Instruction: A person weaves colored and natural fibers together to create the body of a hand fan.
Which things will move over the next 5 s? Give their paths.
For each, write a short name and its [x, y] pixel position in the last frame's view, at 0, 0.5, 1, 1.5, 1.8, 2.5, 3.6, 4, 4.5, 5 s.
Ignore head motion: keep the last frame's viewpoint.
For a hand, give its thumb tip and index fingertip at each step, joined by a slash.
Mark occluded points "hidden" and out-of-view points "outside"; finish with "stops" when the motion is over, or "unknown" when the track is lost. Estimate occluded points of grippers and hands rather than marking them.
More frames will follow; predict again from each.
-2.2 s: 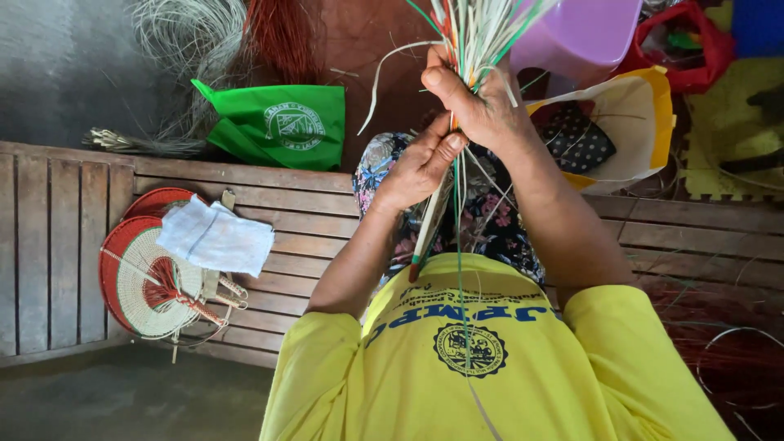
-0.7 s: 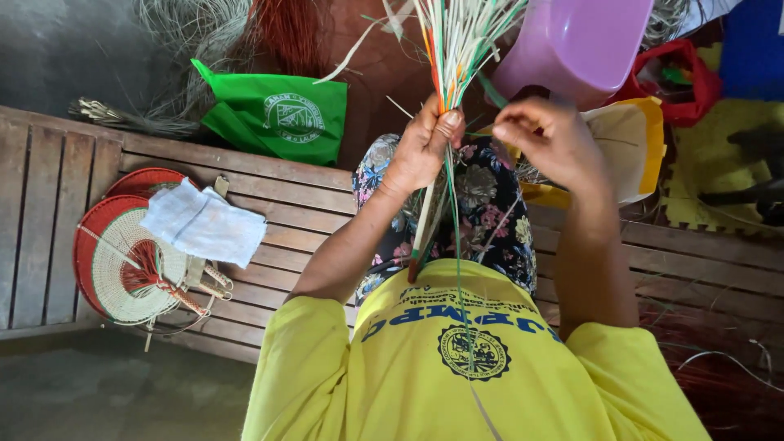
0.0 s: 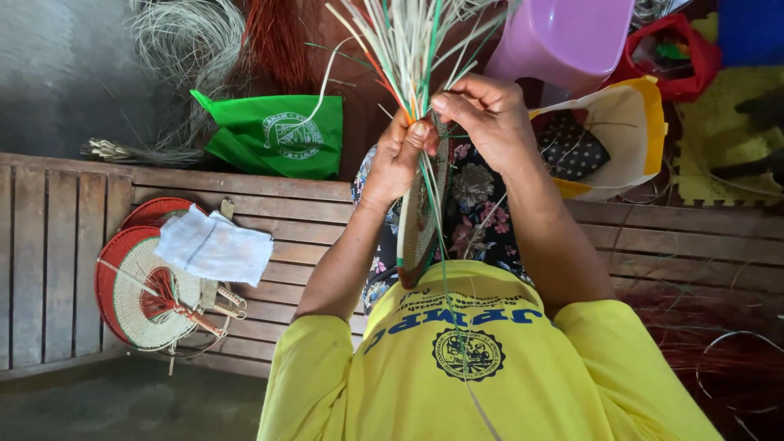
unfinished woven fan with loose fibers: [421, 149] [415, 150] [430, 154] [475, 169] [432, 150] [422, 147] [436, 156] [437, 157] [436, 159] [461, 174]
left hand: [424, 126]/[432, 126] [414, 123]/[417, 131] [437, 138]/[442, 146] [486, 170]/[491, 170] [441, 128]/[445, 142] [427, 122]/[439, 113] [441, 134]/[461, 135] [446, 147]/[452, 147] [427, 125]/[455, 120] [464, 153]/[483, 164]
right hand: [436, 100]/[438, 105] [513, 59]/[508, 57] [497, 68]/[492, 69] [371, 135]/[367, 136] [491, 80]/[512, 98] [444, 135]/[434, 128] [478, 105]/[492, 118] [425, 142]/[410, 138] [506, 94]/[494, 103] [440, 105]/[436, 106]

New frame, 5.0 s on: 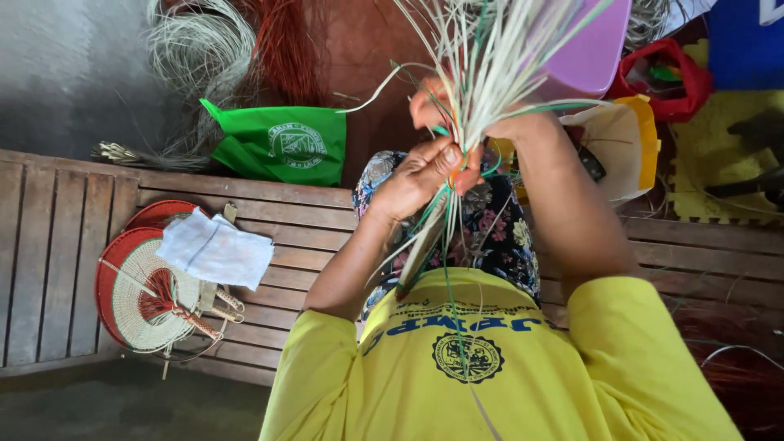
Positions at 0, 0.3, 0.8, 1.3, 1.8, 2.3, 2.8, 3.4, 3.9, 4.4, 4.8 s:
unfinished woven fan with loose fibers: [456, 174] [436, 162] [424, 159] [420, 159] [415, 159] [435, 160] [429, 152] [422, 164] [424, 158] [425, 153] [422, 151]
left hand: [456, 150]/[476, 163] [436, 132]/[463, 137] [424, 132]/[437, 120] [423, 126]/[430, 117] [406, 130]/[427, 123] [431, 132]/[458, 127] [430, 116]/[443, 103] [426, 129]/[406, 139] [425, 108]/[433, 95] [427, 109]/[440, 117] [423, 106]/[441, 95]
right hand: [436, 110]/[433, 112] [441, 99]/[449, 117] [430, 143]/[396, 140] [439, 123]/[430, 115] [457, 104]/[451, 110] [433, 83]/[430, 96] [434, 126]/[433, 125] [373, 93]/[376, 94] [381, 159]/[361, 146] [421, 64]/[419, 49] [417, 55]/[416, 51]

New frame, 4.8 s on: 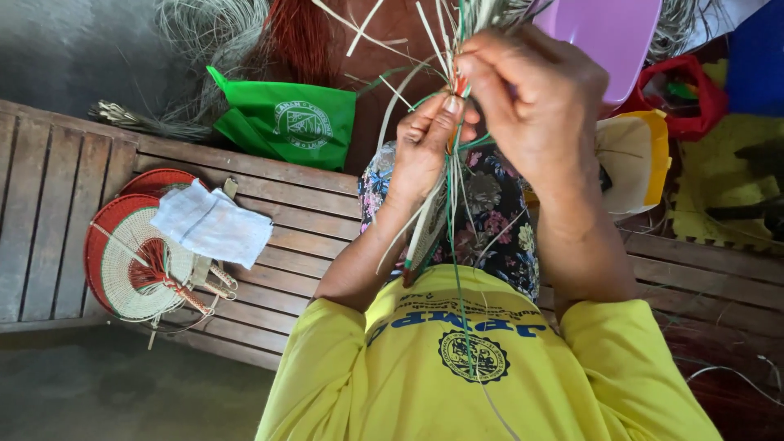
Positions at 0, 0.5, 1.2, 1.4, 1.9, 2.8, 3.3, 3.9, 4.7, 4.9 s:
unfinished woven fan with loose fibers: [452, 149] [440, 150] [455, 157] [454, 155] [456, 159] [457, 155] [457, 148] [461, 158] [454, 164] [459, 166]
left hand: [457, 103]/[475, 93] [437, 95]/[461, 80] [462, 112]/[485, 125] [458, 106]/[484, 110] [457, 127]/[456, 150] [460, 106]/[478, 117] [465, 100]/[480, 101] [470, 112]/[466, 105] [455, 105]/[492, 115] [469, 116]/[498, 113]
right hand: [466, 48]/[466, 44] [472, 133]/[467, 129] [445, 107]/[448, 96] [493, 99]/[500, 99] [436, 114]/[443, 123] [519, 67]/[505, 84] [500, 29]/[496, 67] [474, 84]/[449, 85] [506, 40]/[513, 68] [544, 21]/[543, 52]

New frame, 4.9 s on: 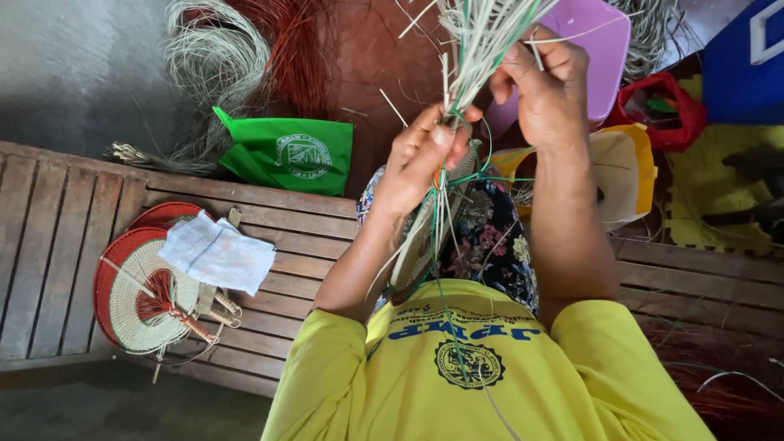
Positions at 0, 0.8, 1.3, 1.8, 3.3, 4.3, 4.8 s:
unfinished woven fan with loose fibers: [440, 176] [433, 169] [449, 183] [426, 165] [439, 169] [426, 167] [428, 164]
left hand: [443, 129]/[471, 127] [428, 118]/[457, 114] [455, 140]/[469, 140] [416, 107]/[442, 118] [448, 117]/[472, 112] [432, 115]/[434, 91] [433, 113]/[436, 88]
right hand: [505, 46]/[508, 72] [494, 147]/[492, 159] [445, 72]/[442, 74] [454, 108]/[471, 130] [446, 67]/[445, 80] unknown

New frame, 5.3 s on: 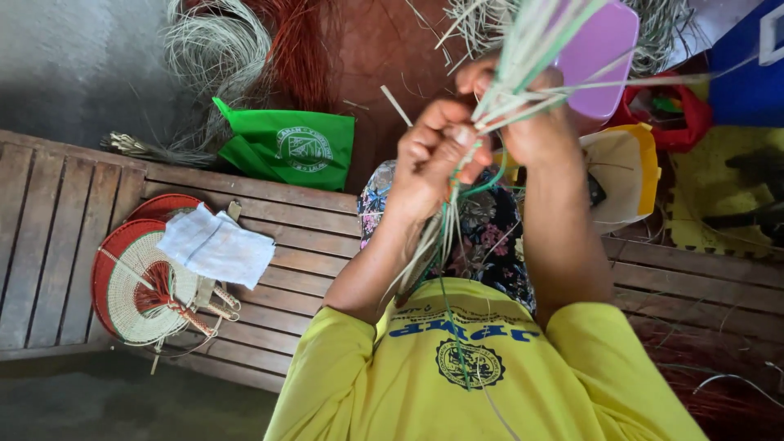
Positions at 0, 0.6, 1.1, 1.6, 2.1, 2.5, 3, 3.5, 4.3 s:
unfinished woven fan with loose fibers: [454, 181] [458, 172] [442, 162] [446, 166] [449, 169] [444, 169] [439, 168] [440, 168] [457, 163]
left hand: [466, 133]/[474, 115] [456, 124]/[461, 109] [432, 107]/[440, 89] [443, 111]/[453, 98] [445, 106]/[468, 103] [432, 107]/[453, 107] [433, 105]/[454, 102] [436, 98]/[455, 105] [453, 103]/[463, 115]
right hand: [478, 85]/[471, 88] [457, 140]/[448, 128] [472, 168]/[468, 162] [482, 140]/[473, 132] [453, 143]/[456, 142] [449, 142]/[453, 142] [459, 121]/[470, 115] [455, 116]/[457, 93] [479, 107]/[472, 104]

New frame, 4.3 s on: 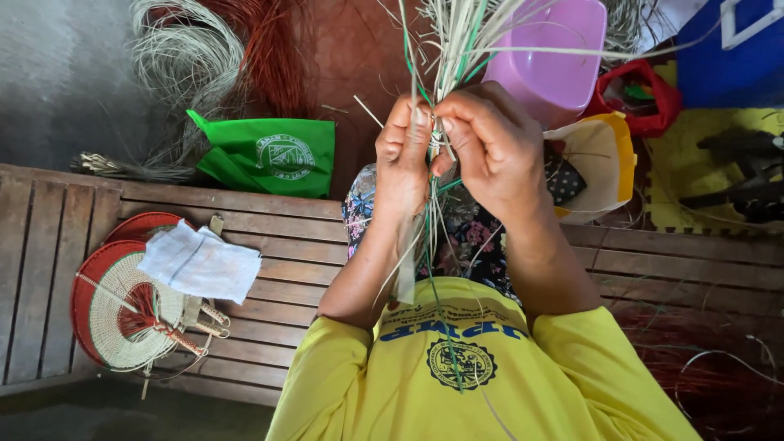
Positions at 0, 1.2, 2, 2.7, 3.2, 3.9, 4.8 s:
unfinished woven fan with loose fibers: [432, 169] [425, 162] [428, 161] [417, 167] [421, 161] [418, 162] [411, 170]
left hand: [424, 110]/[435, 121] [410, 113]/[425, 96] [414, 118]/[425, 102] [409, 116]/[420, 98] [409, 113]/[421, 97] [398, 114]/[413, 96] [399, 115]/[423, 107]
right hand: [449, 113]/[442, 110] [435, 94]/[434, 90] [435, 104]/[436, 97] [430, 110]/[428, 99] [433, 106]/[438, 109] [430, 103]/[423, 104] [445, 113]/[441, 100]

